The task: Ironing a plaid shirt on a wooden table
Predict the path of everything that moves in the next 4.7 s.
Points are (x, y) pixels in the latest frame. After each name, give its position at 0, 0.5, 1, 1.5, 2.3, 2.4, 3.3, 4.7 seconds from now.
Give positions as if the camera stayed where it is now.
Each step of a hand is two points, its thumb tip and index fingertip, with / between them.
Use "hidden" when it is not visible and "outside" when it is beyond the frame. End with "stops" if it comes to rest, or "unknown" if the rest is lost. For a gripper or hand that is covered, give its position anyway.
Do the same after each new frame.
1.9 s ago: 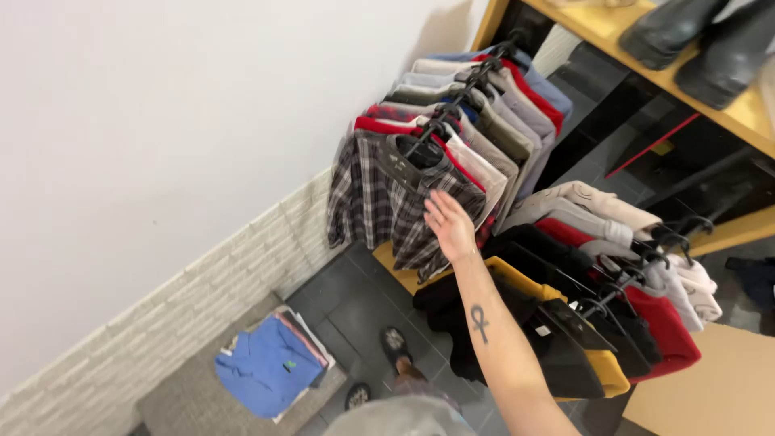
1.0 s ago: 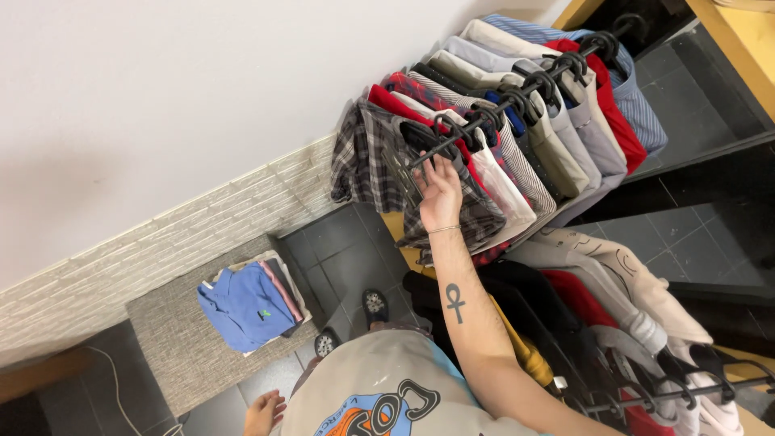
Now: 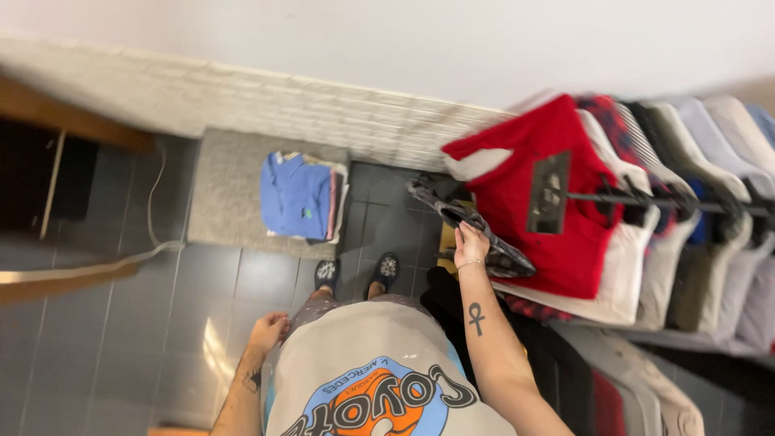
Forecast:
gray plaid shirt: (470, 228) (394, 219) (137, 338) outside outside outside outside outside
black plastic hanger: (467, 218) (371, 212) outside outside outside outside outside outside
left hand: (288, 319)/(289, 316) (263, 325)/(264, 313) outside outside outside outside outside outside
right hand: (460, 223)/(470, 226) (380, 224)/(388, 205) outside/(27, 416) outside outside outside outside outside

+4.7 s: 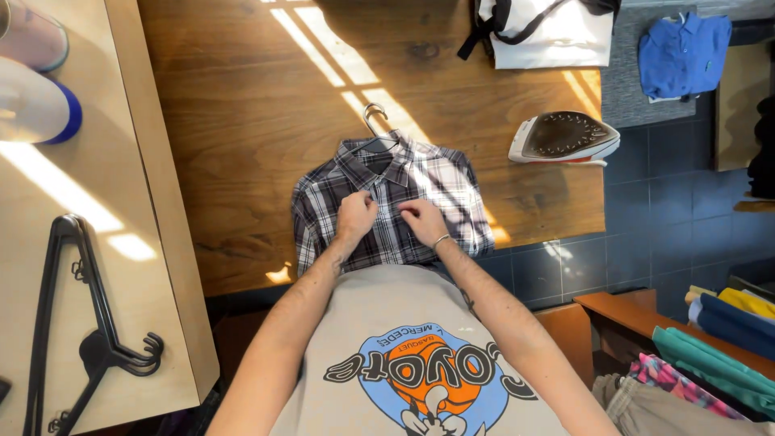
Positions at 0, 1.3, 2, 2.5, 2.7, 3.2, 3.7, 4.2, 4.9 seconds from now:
left hand: (377, 203)/(374, 196) (380, 185)/(376, 184) (378, 180)/(376, 181) (380, 180)/(378, 178) (382, 192)/(375, 183) (382, 215)/(381, 210) stops
right hand: (404, 211)/(397, 206) (381, 187)/(380, 183) (377, 186)/(378, 186) (380, 184)/(379, 183) (383, 203)/(381, 198) (385, 217)/(381, 210) (382, 217)/(384, 213) (384, 215)/(383, 215) (387, 201)/(387, 209)

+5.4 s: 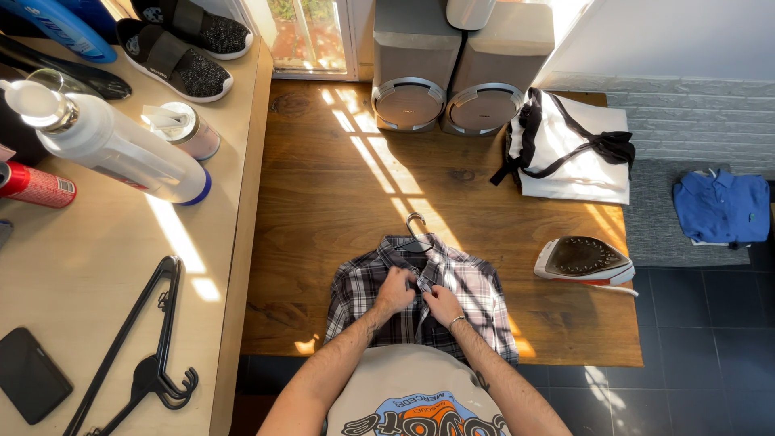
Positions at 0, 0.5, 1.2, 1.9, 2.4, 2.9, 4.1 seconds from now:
black plastic hanger: (415, 246) (415, 246) (415, 259) (426, 268) (428, 281) (442, 283) (488, 308)
left hand: (413, 293)/(415, 283) (407, 260)/(395, 234) (401, 260)/(382, 254) (402, 281)/(404, 278) (405, 287)/(406, 285) (387, 258)/(395, 257) (416, 230)/(416, 235)
right hand: (422, 292)/(428, 302) (432, 304)/(431, 303) (428, 307)/(431, 303) (437, 287)/(458, 267) (443, 290)/(453, 292) (486, 290)/(501, 305) (545, 319)/(550, 347)

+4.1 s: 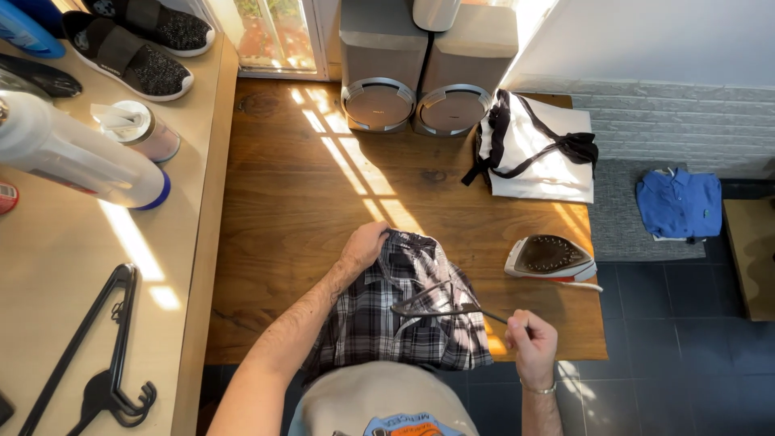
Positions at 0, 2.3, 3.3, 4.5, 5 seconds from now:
gray plaid shirt: (397, 309) (379, 261) (378, 268) stops
black plastic hanger: (458, 308) (388, 303) (109, 370) (98, 373) (100, 376)
left hand: (388, 232)/(388, 236) (374, 361)/(320, 308) (126, 389)/(77, 354) (99, 395)/(48, 354) (97, 401)/(52, 356)
right hand: (512, 317)/(517, 344) (391, 405)/(414, 398) (434, 328)/(431, 317) (427, 330)/(436, 334) (427, 331)/(435, 334)

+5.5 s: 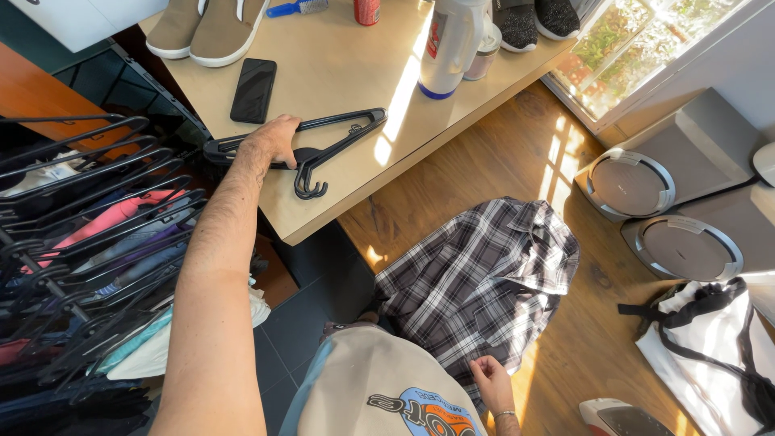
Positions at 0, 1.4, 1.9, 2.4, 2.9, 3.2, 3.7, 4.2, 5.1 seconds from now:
left hand: (293, 170)/(299, 121) (326, 154)/(327, 153) (326, 155)/(328, 148) (288, 196)/(303, 186) (292, 187)/(308, 188) (296, 194)/(309, 190) (303, 195)/(310, 192) (314, 200)/(300, 193) (348, 178)/(332, 171)

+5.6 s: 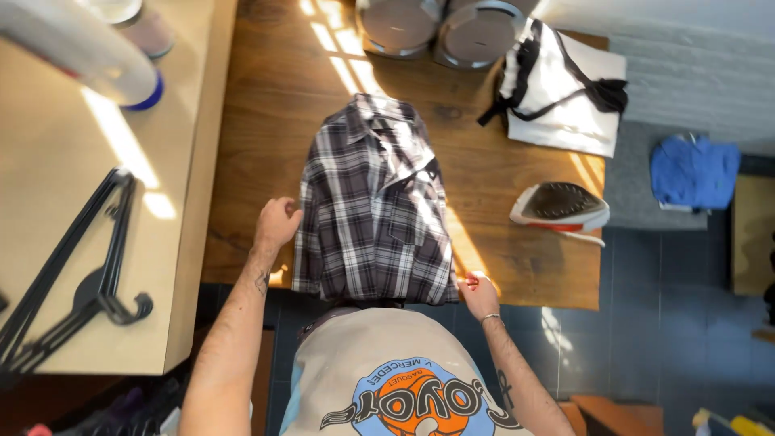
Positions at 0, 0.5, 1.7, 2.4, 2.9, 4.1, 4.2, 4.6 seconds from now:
gray plaid shirt: (373, 206) (376, 212) (361, 192) (373, 181) stops
left hand: (302, 212)/(294, 202) (322, 214)/(311, 207) (354, 238)/(356, 214) (400, 257)/(381, 247) (403, 252)/(386, 247) (428, 282)/(417, 281) (414, 289)/(403, 280) (386, 289)/(380, 280)
right hand: (456, 282)/(465, 277) (435, 282)/(442, 286) (635, 254)/(620, 237) (557, 145)/(544, 152) (564, 128)/(554, 128) (541, 312)/(532, 314) (509, 319)/(506, 318) (475, 296)/(480, 300)

